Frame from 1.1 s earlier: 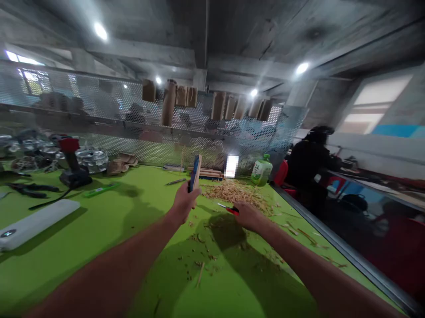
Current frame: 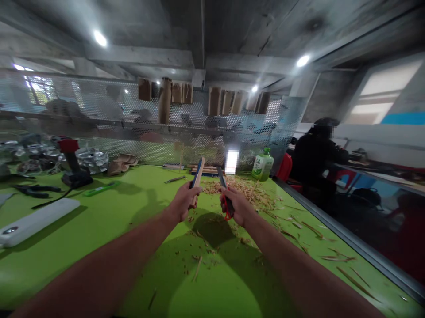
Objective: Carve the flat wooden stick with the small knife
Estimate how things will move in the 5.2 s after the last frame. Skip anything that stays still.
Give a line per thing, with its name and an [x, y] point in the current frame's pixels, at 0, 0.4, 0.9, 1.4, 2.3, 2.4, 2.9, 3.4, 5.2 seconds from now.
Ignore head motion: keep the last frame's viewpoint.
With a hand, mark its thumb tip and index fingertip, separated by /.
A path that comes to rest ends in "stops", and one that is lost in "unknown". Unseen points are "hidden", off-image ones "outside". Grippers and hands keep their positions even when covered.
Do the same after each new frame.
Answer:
flat wooden stick with blue side: [198, 180] [206, 183] [207, 186] [209, 188] [214, 198] [224, 199] [207, 187] [210, 188] [213, 199]
small red-handled knife: [224, 193] [219, 193] [220, 193] [223, 192] [234, 188] [244, 186] [233, 189] [224, 194] [231, 189]
left hand: [202, 190]/[200, 188] [210, 195]/[208, 192] [212, 199]/[209, 196] [213, 200]/[212, 197] [220, 208]/[219, 202] [227, 214]/[224, 204] [209, 194]/[209, 197] [214, 200]/[212, 192] [218, 206]/[216, 198]
right hand: [220, 189]/[222, 193] [215, 196]/[219, 199] [222, 194]/[224, 197] [225, 194]/[227, 197] [236, 190]/[237, 191] [244, 188]/[245, 192] [228, 189]/[233, 195] [225, 195]/[227, 197] [232, 190]/[232, 192]

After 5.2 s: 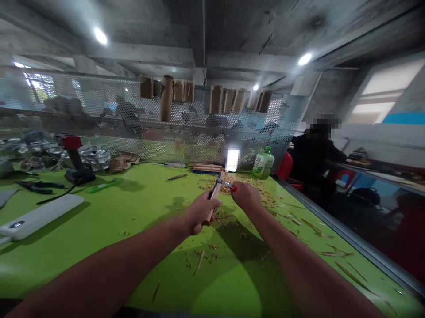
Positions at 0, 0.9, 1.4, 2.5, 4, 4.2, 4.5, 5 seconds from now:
flat wooden stick with blue side: [214, 195] [208, 187] [211, 188] [207, 187] [209, 186] [211, 186] [216, 194] [229, 197]
small red-handled knife: [232, 186] [220, 193] [225, 189] [222, 191] [220, 192] [222, 192] [230, 187] [255, 180]
left hand: [219, 203]/[217, 195] [213, 197]/[211, 193] [217, 201]/[214, 194] [214, 196]/[212, 192] [215, 198]/[213, 193] [216, 201]/[215, 194] [221, 207]/[220, 193] [230, 216]/[226, 198]
right hand: [233, 188]/[232, 190] [220, 195]/[222, 197] [228, 191]/[228, 193] [224, 193]/[224, 196] [224, 195]/[224, 197] [226, 193]/[226, 195] [232, 187]/[232, 190] [251, 184]/[253, 188]

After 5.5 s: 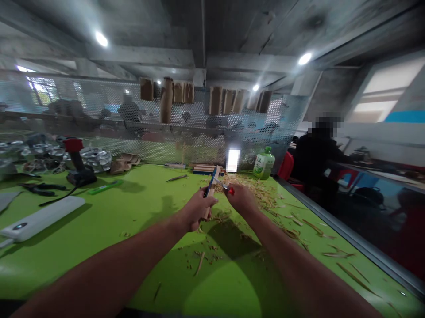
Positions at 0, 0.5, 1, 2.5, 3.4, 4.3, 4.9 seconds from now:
flat wooden stick with blue side: [211, 188] [214, 188] [219, 198] [222, 200] [210, 186] [218, 195] [210, 191]
small red-handled knife: [229, 189] [225, 193] [238, 185] [239, 185] [224, 191] [233, 187] [234, 190]
left hand: [217, 202]/[215, 194] [219, 204]/[217, 194] [229, 214]/[225, 197] [227, 207]/[223, 201] [217, 195]/[214, 195] [223, 204]/[221, 201] [216, 198]/[214, 196]
right hand: [226, 190]/[229, 195] [228, 194]/[228, 196] [241, 186]/[241, 189] [239, 186]/[239, 189] [226, 193]/[222, 190] [236, 187]/[232, 187] [229, 188]/[229, 190]

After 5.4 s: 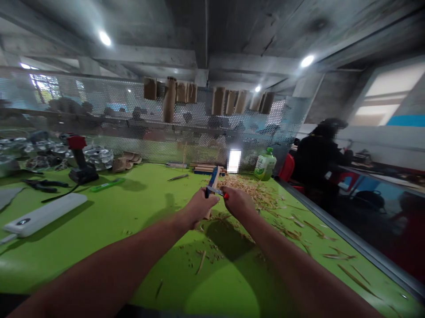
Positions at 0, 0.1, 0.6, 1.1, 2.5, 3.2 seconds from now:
flat wooden stick with blue side: [212, 186] [213, 186] [220, 199] [243, 209] [227, 198] [212, 186]
small red-handled knife: [222, 193] [223, 194] [234, 186] [262, 185] [245, 183] [220, 192]
left hand: [218, 197]/[217, 195] [219, 198]/[217, 195] [227, 207]/[223, 202] [242, 222]/[236, 211] [234, 213]/[230, 206] [218, 197]/[216, 195]
right hand: [226, 196]/[221, 194] [226, 195]/[223, 195] [236, 189]/[233, 188] [256, 185]/[256, 187] [249, 186]/[246, 185] [224, 194]/[222, 195]

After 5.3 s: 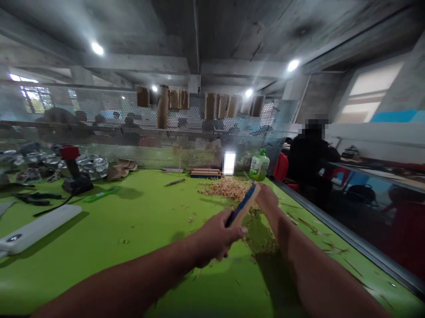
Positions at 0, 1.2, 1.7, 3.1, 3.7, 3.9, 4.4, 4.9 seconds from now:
flat wooden stick with blue side: [242, 209] [212, 190] [218, 201] [235, 208] [207, 194] [209, 196] [212, 197] [228, 206]
small red-handled knife: [258, 186] [221, 193] [232, 184] hidden [225, 191] [222, 194] [223, 193] [249, 185]
left hand: [241, 223]/[238, 216] [218, 202]/[215, 195] [227, 214]/[224, 204] [235, 224]/[230, 207] [213, 197]/[212, 201] [216, 201]/[213, 202] [220, 209]/[216, 203] [233, 224]/[229, 210]
right hand: [252, 186]/[250, 188] [223, 192]/[220, 188] [238, 186]/[235, 186] [247, 188]/[246, 192] [224, 192]/[222, 194] [221, 195]/[220, 197] [227, 193]/[224, 193] [246, 187]/[246, 190]

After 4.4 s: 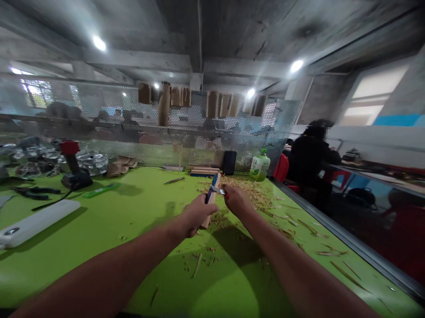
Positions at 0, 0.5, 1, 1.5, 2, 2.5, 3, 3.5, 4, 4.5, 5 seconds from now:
flat wooden stick with blue side: [211, 196] [228, 206] [210, 191] [215, 198] [238, 211] [206, 194] [215, 196] [221, 196] [206, 187] [208, 188] [211, 191]
small red-handled knife: [223, 193] [249, 185] [223, 192] [228, 186] [253, 184] [225, 190] [229, 186] [249, 182] [218, 194] [216, 195] [245, 184]
left hand: [219, 209]/[216, 202] [232, 223]/[228, 210] [216, 200]/[214, 197] [221, 208]/[219, 203] [241, 230]/[237, 218] [214, 199]/[212, 198] [221, 208]/[218, 200] [227, 212]/[223, 204] [216, 200]/[211, 193] [213, 203]/[212, 195] [220, 209]/[215, 195]
right hand: [226, 192]/[224, 193] [246, 186]/[245, 189] [225, 193]/[223, 193] [232, 188]/[230, 189] [250, 187]/[249, 188] [225, 191]/[222, 191] [232, 189]/[229, 189] [247, 184]/[245, 186] [219, 195]/[215, 194] [218, 196]/[216, 196] [240, 184]/[241, 186]

